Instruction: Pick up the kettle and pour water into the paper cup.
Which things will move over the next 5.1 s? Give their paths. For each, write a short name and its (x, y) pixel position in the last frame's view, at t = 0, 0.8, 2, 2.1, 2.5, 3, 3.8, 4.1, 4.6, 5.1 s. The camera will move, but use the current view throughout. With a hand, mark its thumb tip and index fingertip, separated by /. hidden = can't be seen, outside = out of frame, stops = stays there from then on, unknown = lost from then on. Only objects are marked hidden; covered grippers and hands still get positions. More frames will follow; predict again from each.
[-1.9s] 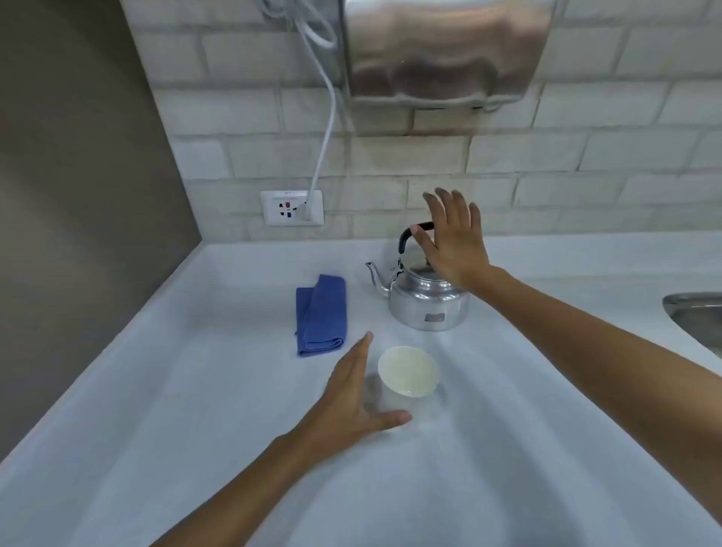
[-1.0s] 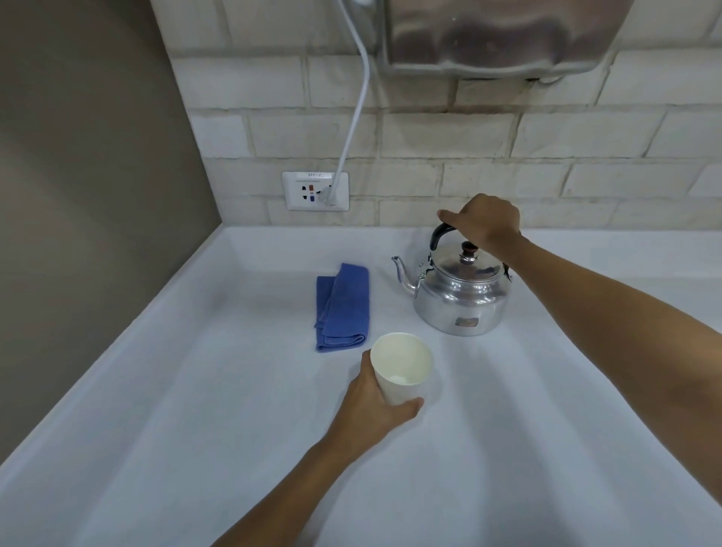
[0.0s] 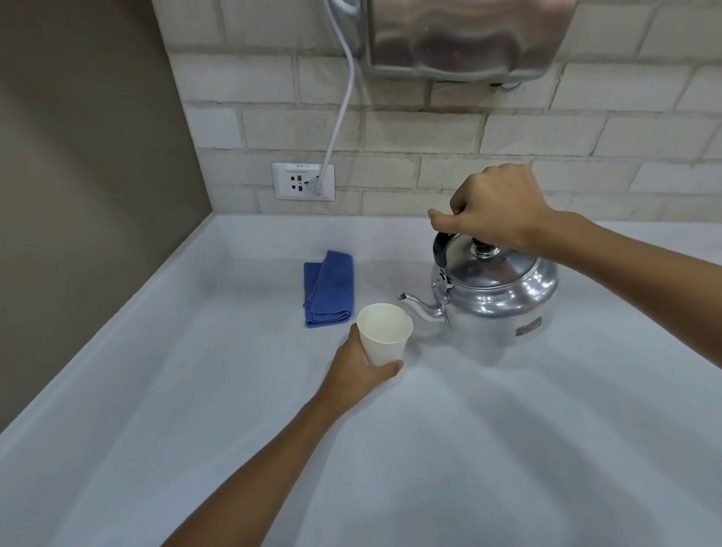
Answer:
silver kettle with black handle: (496, 291) (493, 277) (504, 274) (503, 274) (505, 274) (510, 273) stops
right hand: (432, 211)/(482, 222) (411, 211)/(463, 214) (416, 205)/(469, 207) (416, 205)/(470, 207) (416, 203)/(469, 205) (420, 203)/(472, 204) (426, 196)/(480, 197) stops

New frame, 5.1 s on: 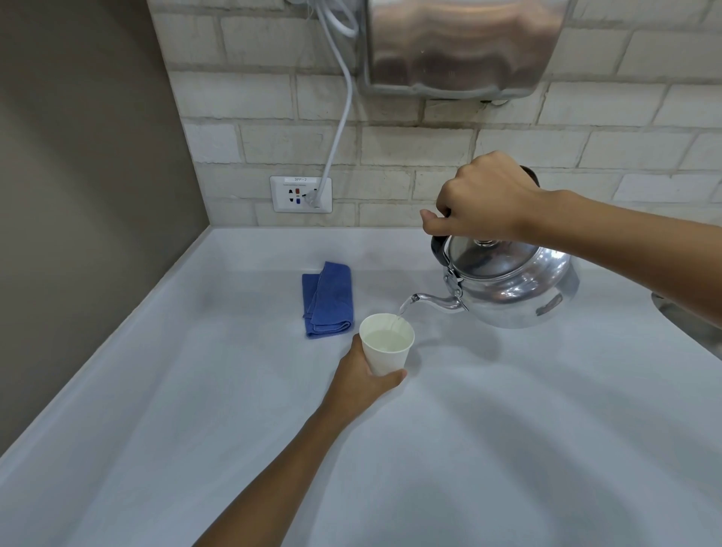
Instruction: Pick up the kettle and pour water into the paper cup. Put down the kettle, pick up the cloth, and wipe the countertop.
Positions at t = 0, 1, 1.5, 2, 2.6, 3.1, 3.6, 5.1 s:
silver kettle with black handle: (511, 277) (489, 299) (455, 289) (425, 282) stops
folded blue cloth: (328, 301) (328, 301) (328, 301) (328, 301) (328, 301) (330, 300) (343, 326) (312, 468)
left hand: (407, 371)/(377, 332) (408, 372)/(378, 332) (408, 372)/(376, 332) (408, 372)/(380, 332) (379, 398)/(363, 331) (347, 289)/(336, 269) (361, 314)/(368, 294) (331, 445)/(334, 401)
right hand: (424, 207)/(476, 208) (427, 225)/(475, 233) (443, 200)/(469, 218) (416, 205)/(435, 216) (432, 233)/(443, 218) (435, 343)/(453, 319) stops

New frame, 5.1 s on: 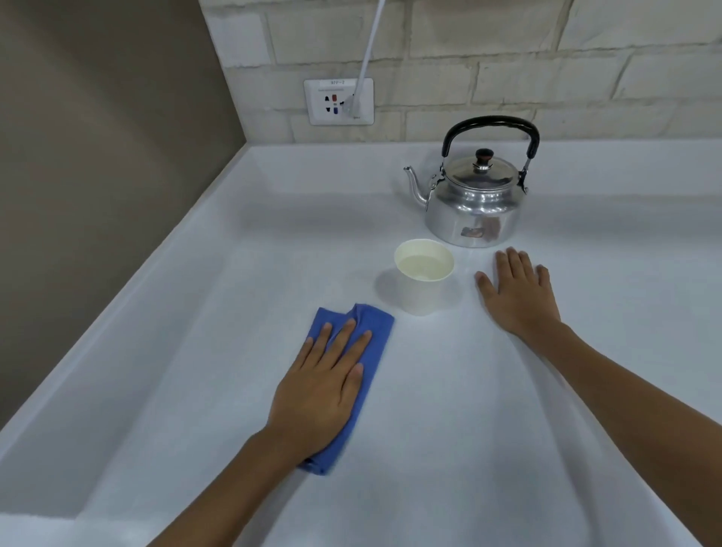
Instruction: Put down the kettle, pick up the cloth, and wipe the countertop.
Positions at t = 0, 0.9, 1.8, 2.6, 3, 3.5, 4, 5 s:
folded blue cloth: (341, 383) (340, 379) (409, 408) (507, 331) (534, 323) (476, 302) (551, 291) (493, 400)
left hand: (358, 365)/(363, 325) (360, 354)/(349, 315) (365, 287)/(357, 263) stops
right hand: (482, 275)/(504, 252) (483, 276)/(504, 252) (375, 372)/(401, 324) (482, 310)/(496, 278) (509, 299)/(520, 268) (445, 286)/(433, 258) (532, 275)/(531, 248) (463, 377)/(470, 329)

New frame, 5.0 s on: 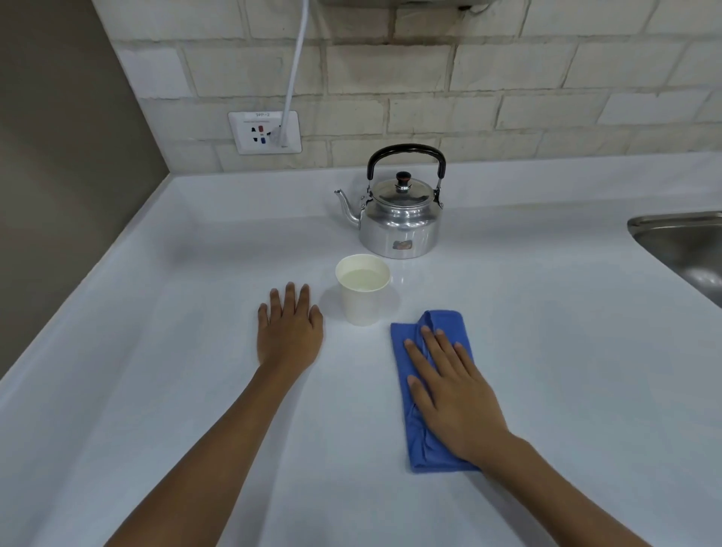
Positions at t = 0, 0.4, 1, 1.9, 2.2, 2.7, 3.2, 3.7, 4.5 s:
folded blue cloth: (438, 390) (470, 353) (405, 392) (294, 386) (310, 336) (299, 302) (313, 299) (306, 259) (299, 247)
left hand: (311, 307)/(301, 282) (311, 307)/(301, 282) (324, 323)/(324, 302) (309, 359)/(299, 322) (328, 316)/(319, 290) (316, 285)/(312, 262) (334, 286)/(345, 262) (321, 249)/(320, 230) (317, 238)/(314, 218)
right hand: (410, 374)/(410, 330) (446, 336)/(454, 303) (457, 294)/(462, 268) (445, 295)/(448, 273) (446, 295)/(449, 272) stops

